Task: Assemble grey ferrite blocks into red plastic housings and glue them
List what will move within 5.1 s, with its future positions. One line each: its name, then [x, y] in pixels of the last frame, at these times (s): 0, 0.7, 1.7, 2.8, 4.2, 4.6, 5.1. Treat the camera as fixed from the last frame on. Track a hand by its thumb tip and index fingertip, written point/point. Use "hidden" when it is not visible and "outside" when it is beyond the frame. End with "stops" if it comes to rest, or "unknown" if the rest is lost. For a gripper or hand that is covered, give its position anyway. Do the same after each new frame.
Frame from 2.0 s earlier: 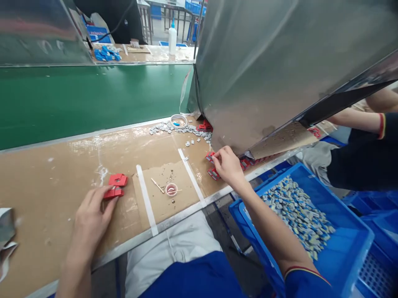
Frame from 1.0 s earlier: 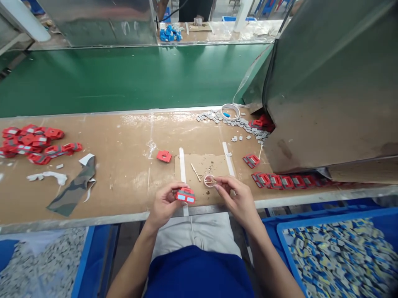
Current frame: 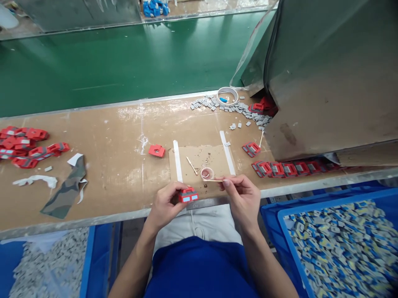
red plastic housing: [188, 195] [188, 196] [187, 196] [184, 196] [186, 201] [188, 206] [188, 210]
thin wooden glue stick: [213, 180] [197, 192] [211, 178] stops
small grey ferrite block: hidden hidden hidden hidden [192, 194] [193, 202] [193, 207]
left hand: [188, 198]/[188, 191] [190, 199]/[188, 193] [187, 198]/[188, 193] [185, 200]/[189, 188] [192, 205]/[192, 192] [191, 207]/[195, 197] [189, 207]/[196, 202]
right hand: [223, 179]/[223, 184] [203, 192]/[202, 198] [239, 146]/[234, 142] [247, 130]/[247, 131] [194, 200]/[189, 203] [191, 201]/[192, 205] [192, 207]/[193, 204]

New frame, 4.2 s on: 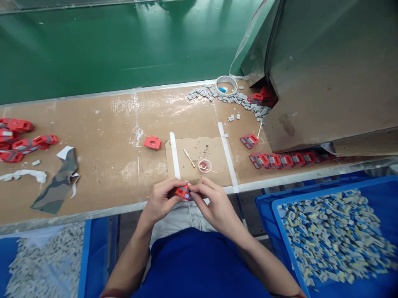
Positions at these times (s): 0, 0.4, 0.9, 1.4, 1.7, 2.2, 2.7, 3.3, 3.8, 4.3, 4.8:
red plastic housing: [183, 193] [186, 198] [186, 202] [188, 191] [188, 190] [186, 189] [185, 194] [183, 193] [219, 194] [240, 145] [240, 149]
red plastic housing: [152, 142] [152, 142] [152, 142] [152, 142] [152, 142] [152, 142] [152, 142] [152, 142] [152, 142] [152, 142] [155, 155]
small grey ferrite block: [189, 186] [191, 194] [191, 199] [187, 189] [187, 189] [186, 186] hidden hidden hidden hidden hidden
left hand: [189, 197]/[189, 185] [189, 199]/[192, 189] [186, 199]/[193, 194] [185, 202]/[186, 192] [182, 194]/[183, 194] [183, 198]/[184, 184] [188, 201]/[190, 188] [188, 199]/[189, 187] [184, 199]/[187, 178] [155, 161]/[157, 147] [156, 155]/[159, 147]
right hand: [191, 192]/[187, 195] [188, 193]/[190, 197] [190, 199]/[191, 196] [187, 197]/[188, 183] [186, 196]/[183, 186] [188, 196]/[189, 185] [194, 196]/[190, 198] [193, 196]/[190, 198] [229, 193]/[224, 196] [243, 149]/[240, 152] [235, 175]/[232, 176]

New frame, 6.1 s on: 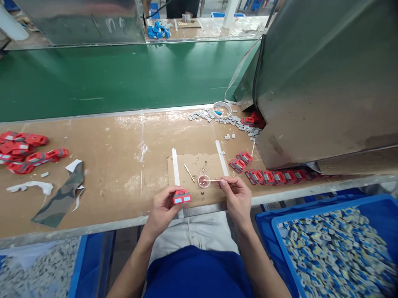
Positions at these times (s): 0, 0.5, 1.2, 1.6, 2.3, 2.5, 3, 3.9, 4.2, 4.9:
red plastic housing: [182, 197] [186, 200] [185, 200] [185, 199] [183, 197] [183, 198] [184, 207] [186, 208] [187, 208] [189, 218]
thin wooden glue stick: [212, 180] [193, 197] [191, 197] [204, 188] [208, 184] stops
small grey ferrite block: hidden hidden hidden hidden hidden [233, 136] [221, 173] [189, 203] [191, 202] [193, 214]
left hand: [186, 201]/[184, 193] [188, 202]/[187, 195] [188, 202]/[189, 196] [186, 201]/[187, 195] [187, 201]/[187, 194] [186, 202]/[186, 192] [185, 209]/[185, 198] [185, 212]/[187, 201] [186, 210]/[189, 202] [189, 216]/[195, 212]
right hand: [221, 179]/[220, 181] [199, 199]/[199, 203] [197, 197]/[199, 205] [213, 190]/[215, 194] [237, 138]/[234, 136] [232, 135]/[233, 137] [217, 168]/[218, 173] [192, 202]/[194, 212] [194, 205]/[195, 213] [188, 215]/[197, 219]

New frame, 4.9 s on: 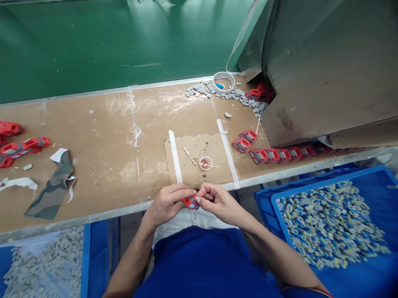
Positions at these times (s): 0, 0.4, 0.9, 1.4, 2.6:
red plastic housing: [192, 202] [188, 196] [192, 188] [190, 190] [186, 194]
small grey ferrite block: [195, 198] [189, 192] hidden hidden hidden
left hand: [191, 200]/[198, 196] [187, 196]/[189, 193] [186, 196]/[189, 190] [185, 194]/[185, 198] [192, 201]/[195, 187]
right hand: [190, 200]/[199, 202] [195, 197]/[191, 186] [190, 196]/[191, 186] [190, 196]/[187, 189] [194, 194]/[194, 198]

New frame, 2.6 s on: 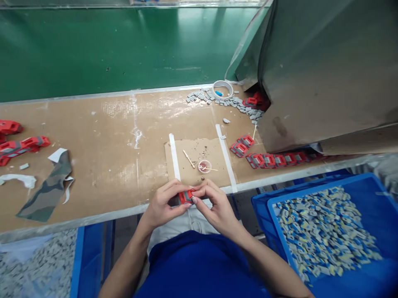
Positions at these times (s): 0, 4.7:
red plastic housing: [187, 196] [245, 166]
left hand: [192, 203]/[195, 189] [158, 180]/[158, 179]
right hand: [194, 196]/[194, 200] outside

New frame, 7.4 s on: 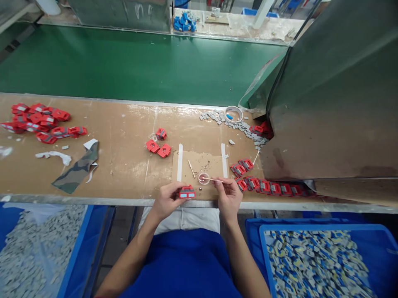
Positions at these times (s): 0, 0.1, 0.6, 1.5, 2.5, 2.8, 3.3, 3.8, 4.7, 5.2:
red plastic housing: [187, 193] [187, 193] [187, 192] [187, 191] [183, 189] [183, 191] [185, 200] [185, 203] [186, 206] [188, 215]
thin wooden glue stick: [210, 179] [210, 180] [195, 190] [208, 178] [206, 183] stops
small grey ferrite block: hidden hidden hidden hidden hidden [238, 130] [205, 200] [191, 200] [190, 204] [192, 212]
left hand: [191, 197]/[188, 190] [191, 195]/[189, 190] [191, 194]/[191, 190] [189, 194]/[190, 189] [184, 193]/[187, 179] [184, 195]/[187, 178] [185, 204]/[188, 192] [186, 205]/[190, 192] [187, 206]/[193, 200] [189, 215]/[193, 211]
right hand: [218, 180]/[217, 181] [219, 182]/[218, 184] [199, 192]/[199, 194] [211, 180]/[210, 182] [238, 137]/[236, 137] [237, 133]/[233, 134] [206, 200]/[200, 195] [189, 199]/[188, 199] [191, 205]/[190, 209] [191, 217]/[192, 213]

